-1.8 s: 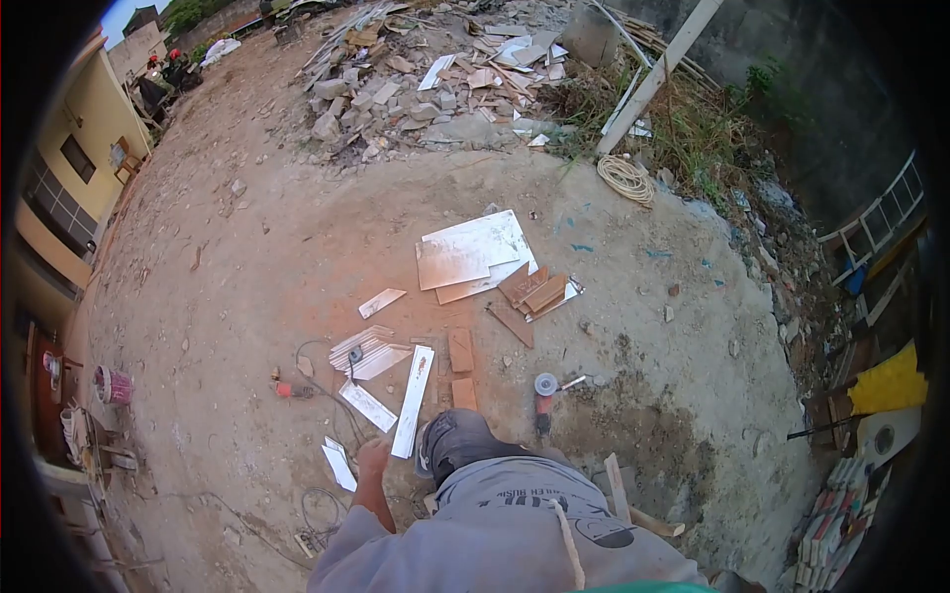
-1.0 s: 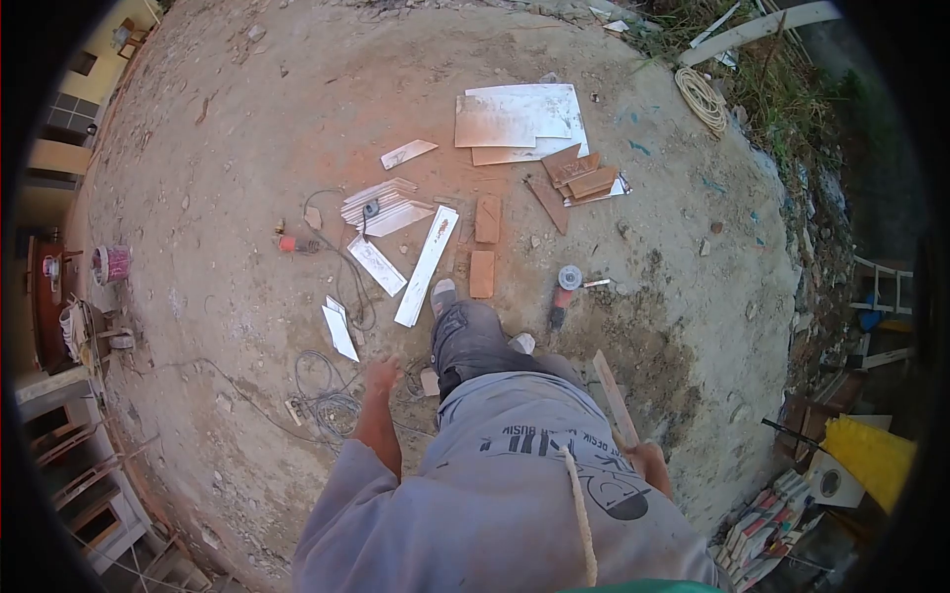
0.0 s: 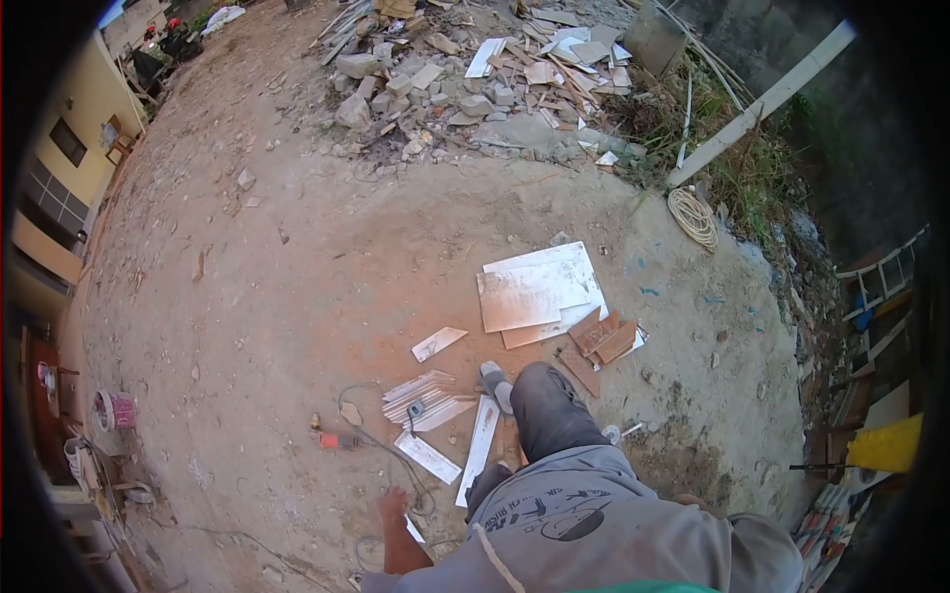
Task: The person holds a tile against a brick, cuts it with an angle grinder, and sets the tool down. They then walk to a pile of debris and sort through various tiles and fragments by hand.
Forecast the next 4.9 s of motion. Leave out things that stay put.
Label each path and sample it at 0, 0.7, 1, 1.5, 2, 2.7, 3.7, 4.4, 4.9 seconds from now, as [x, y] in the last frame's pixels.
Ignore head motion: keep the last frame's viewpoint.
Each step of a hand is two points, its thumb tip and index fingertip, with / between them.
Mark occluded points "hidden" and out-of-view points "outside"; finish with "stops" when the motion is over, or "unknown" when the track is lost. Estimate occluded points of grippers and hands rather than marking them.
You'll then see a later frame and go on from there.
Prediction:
long narrow tile offcuts: [643, 422] [599, 241] [575, 259] hidden hidden [596, 90] [629, 82] [615, 85] [615, 85]
left hand: [393, 484]/[399, 484] [374, 319]/[376, 321] [365, 269]/[367, 278] [381, 112]/[380, 119] [430, 104]/[429, 109] [507, 53]/[506, 57] [531, 51]/[528, 56] [599, 72]/[582, 67] [595, 73]/[579, 65]
right hand: [674, 503]/[676, 498] [624, 260]/[623, 266] [595, 267]/[599, 268] [550, 255]/[553, 264] [590, 172]/[593, 180] [602, 81]/[600, 85] [614, 76]/[619, 79] [586, 75]/[585, 83] [585, 74]/[582, 81]

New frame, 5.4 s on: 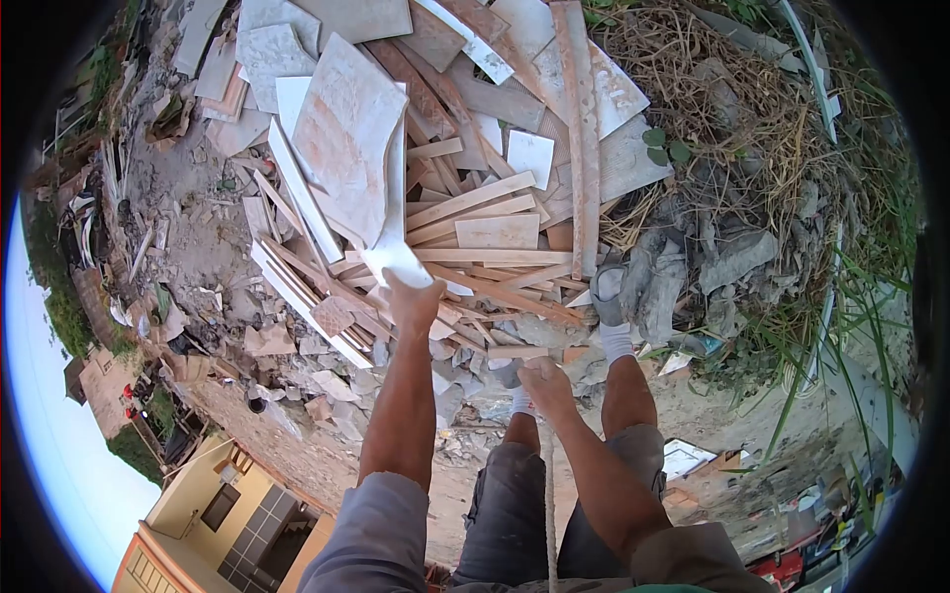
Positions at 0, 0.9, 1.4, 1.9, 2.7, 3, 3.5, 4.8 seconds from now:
short white tile strip: [395, 245] [368, 293] stops
square grey tile with orange stains: [349, 136] [349, 136] [349, 136] [349, 136] [349, 136] [349, 136] [366, 153] [337, 203]
large white notched tile: [292, 104] [292, 104] [292, 104] [292, 104] [292, 104] [292, 104] [292, 104] [310, 182]
left hand: [440, 283]/[381, 268] [433, 333]/[412, 316] [508, 388]/[477, 329] [548, 298]/[534, 268] [391, 203]/[404, 189] [390, 212]/[408, 203] [375, 231]/[392, 213] [311, 271]/[344, 264]
right hand: [521, 372]/[528, 368] [538, 376]/[544, 372] [725, 321]/[729, 321] [643, 144]/[651, 152] outside outside [354, 111]/[380, 97] [276, 173]/[304, 166]

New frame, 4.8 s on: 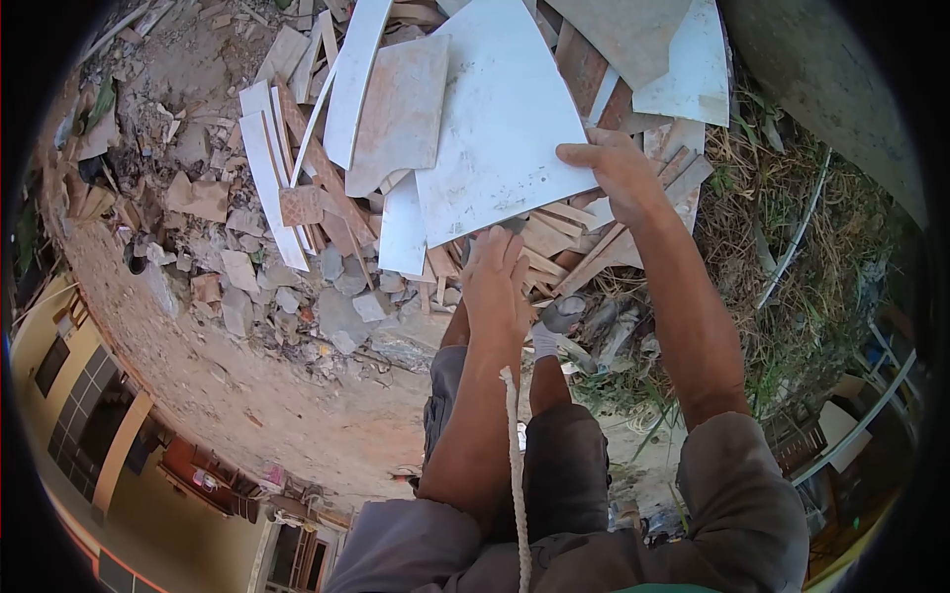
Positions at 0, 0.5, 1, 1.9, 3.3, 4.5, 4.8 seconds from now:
large white notched tile: [497, 126] [473, 113] [499, 207] [513, 355] [615, 292] [603, 294] [587, 297]
small white stained tile: [690, 71] [690, 71] [690, 71] [690, 71] [690, 71] [714, 185] [691, 268]
left hand: [493, 234]/[488, 228] [458, 203]/[482, 197] [459, 288]/[453, 273] [368, 372]/[367, 356] [542, 298]/[536, 306] [552, 285]/[544, 288] [554, 289]/[539, 289]
right hand: [556, 145]/[551, 142] [530, 114]/[525, 120] [554, 312]/[544, 303] [654, 382]/[645, 359] [708, 275]/[711, 277] [729, 241]/[715, 237] [690, 316]/[676, 313]

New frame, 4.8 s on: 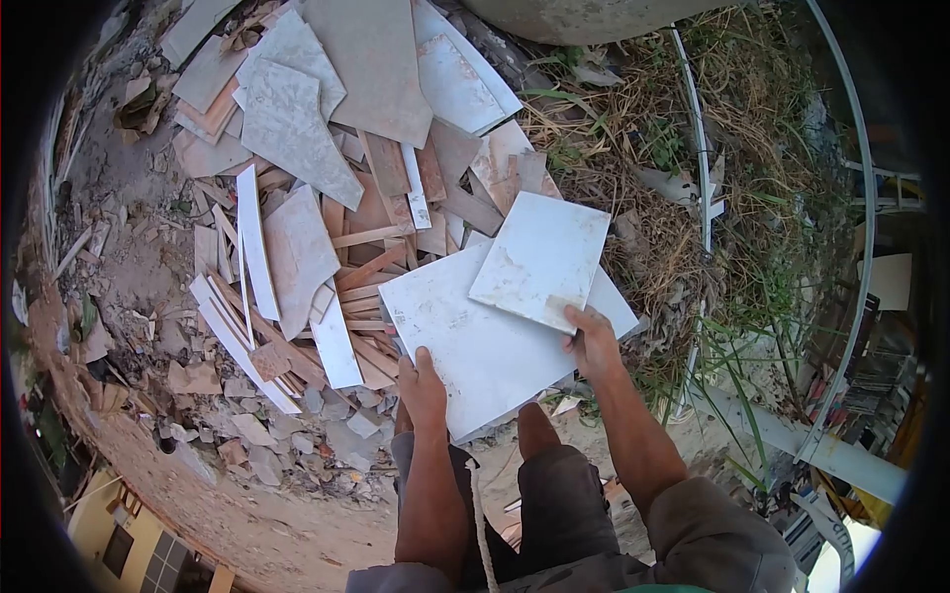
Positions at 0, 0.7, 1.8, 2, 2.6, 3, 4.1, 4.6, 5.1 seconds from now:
large white notched tile: [487, 338] [549, 286] [420, 255] [417, 268] [449, 237] [438, 241] [431, 249] [421, 275] [447, 233]
small white stained tile: [542, 259] [491, 333] [458, 304] [448, 320] [476, 245] [470, 256] [466, 285] [454, 327] [490, 249]
large grey-beige broken tile: [374, 62] [374, 62] [299, 59] [240, 102] [236, 197] [278, 215] [255, 239] stops
long wide white tile plank: [460, 71] [460, 71] [460, 71] [460, 71] [460, 71] [460, 71] [370, 58] [325, 108] [275, 193]
left hand: [421, 349]/[423, 354] [447, 351]/[442, 341] [428, 316]/[413, 331] [427, 314]/[408, 324] [429, 318]/[412, 320] [438, 328]/[417, 315] [430, 311]/[409, 319] stops
right hand: [570, 303]/[560, 307] [483, 411]/[486, 431] [303, 70]/[317, 66] [249, 138]/[259, 124] [256, 244]/[254, 233] [301, 264]/[298, 254] [410, 91]/[421, 85] [303, 148]/[317, 150] [288, 215]/[301, 214]

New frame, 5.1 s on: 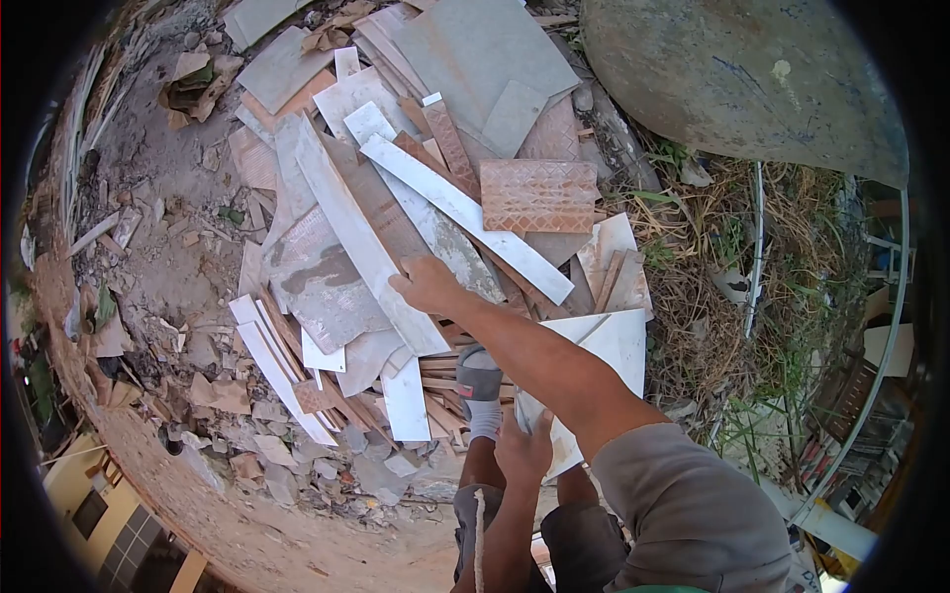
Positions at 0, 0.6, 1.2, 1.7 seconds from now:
large white notched tile: [572, 335] [545, 337] [552, 331] [549, 345]
small white stained tile: [612, 359] [577, 382] [579, 373] [585, 382]
long wide white tile plank: [364, 237] [388, 226] stops
brown ribbed tile fragment: [552, 133] [552, 133] [551, 136] [652, 176]
left hand: [549, 413]/[521, 415] [544, 399]/[516, 404] stops
right hand: [396, 279]/[407, 277] [560, 131]/[578, 122] [565, 137]/[579, 127] [669, 178]/[677, 172]

